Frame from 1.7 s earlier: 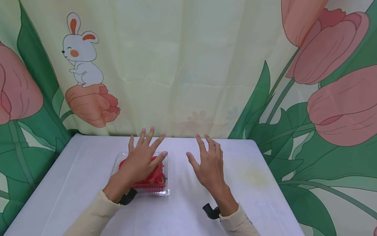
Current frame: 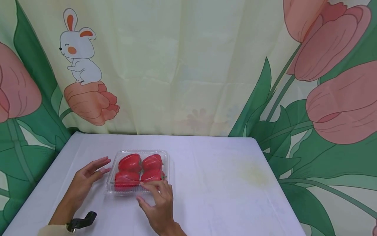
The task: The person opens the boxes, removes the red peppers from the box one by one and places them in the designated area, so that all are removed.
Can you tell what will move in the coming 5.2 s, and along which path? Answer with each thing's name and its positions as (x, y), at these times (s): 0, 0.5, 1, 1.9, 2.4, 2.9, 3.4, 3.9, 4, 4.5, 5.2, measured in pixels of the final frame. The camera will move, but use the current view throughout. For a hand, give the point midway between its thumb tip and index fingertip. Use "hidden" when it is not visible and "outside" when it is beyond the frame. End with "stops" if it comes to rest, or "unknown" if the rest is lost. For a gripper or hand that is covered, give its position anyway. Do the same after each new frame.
left hand: (108, 163) (110, 169) (111, 170) (113, 171) (113, 171) (112, 171) (114, 172) (114, 173) (113, 174) (117, 172) (116, 176)
right hand: (139, 190) (132, 196) (132, 195) (136, 192) (140, 191) (143, 188) (143, 184) (143, 181) (143, 181) (145, 180) (149, 174)

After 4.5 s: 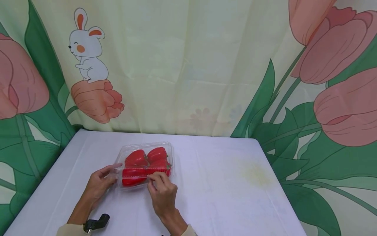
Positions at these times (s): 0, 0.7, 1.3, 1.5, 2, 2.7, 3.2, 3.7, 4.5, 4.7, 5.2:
clear plastic clamshell box: (145, 166) (146, 166) (146, 167) (146, 167) (146, 167) (147, 164) (147, 162) (147, 160) stops
right hand: (149, 177) (154, 171) (156, 161) (158, 158) (161, 153) (170, 142) (179, 134) (180, 128) (178, 130) (177, 131) (176, 133)

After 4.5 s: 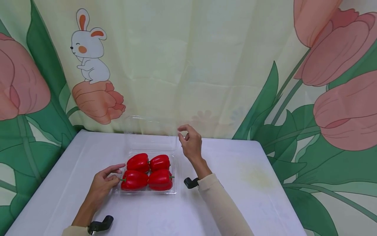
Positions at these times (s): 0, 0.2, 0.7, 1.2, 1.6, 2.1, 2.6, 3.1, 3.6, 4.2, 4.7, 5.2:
right hand: (180, 131) (179, 133) (178, 135) (178, 137) (178, 138) (177, 137) (171, 148) (164, 168) (160, 177) (160, 178) (161, 177) (161, 175)

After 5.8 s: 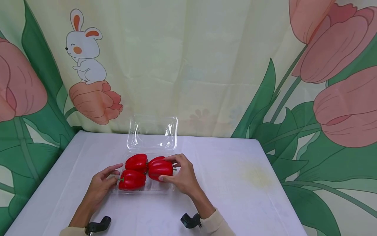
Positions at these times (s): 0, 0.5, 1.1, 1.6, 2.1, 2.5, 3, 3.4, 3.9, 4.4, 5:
red bell pepper: (160, 170) (172, 162) (183, 158) (188, 158) (190, 161) stops
right hand: (164, 168) (174, 161) (185, 157) (190, 157) (193, 159) (193, 160) (185, 155) (172, 156) (159, 161) (156, 165) (156, 169)

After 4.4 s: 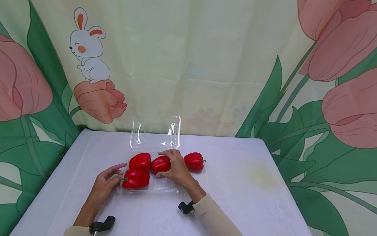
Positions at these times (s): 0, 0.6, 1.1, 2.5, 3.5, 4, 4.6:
red bell pepper: (161, 165) (161, 168) (162, 167) (181, 153) (208, 154) (216, 155) (219, 157)
right hand: (159, 164) (159, 168) (160, 166) (180, 153) (207, 153) (217, 153) (220, 157)

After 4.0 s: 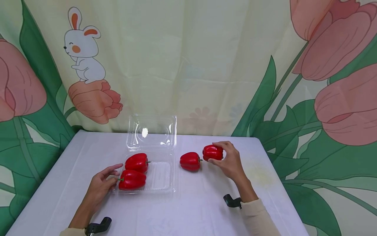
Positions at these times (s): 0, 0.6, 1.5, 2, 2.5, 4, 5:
right hand: (213, 152) (216, 156) (214, 157) (212, 152) (197, 153) (152, 167) (134, 177)

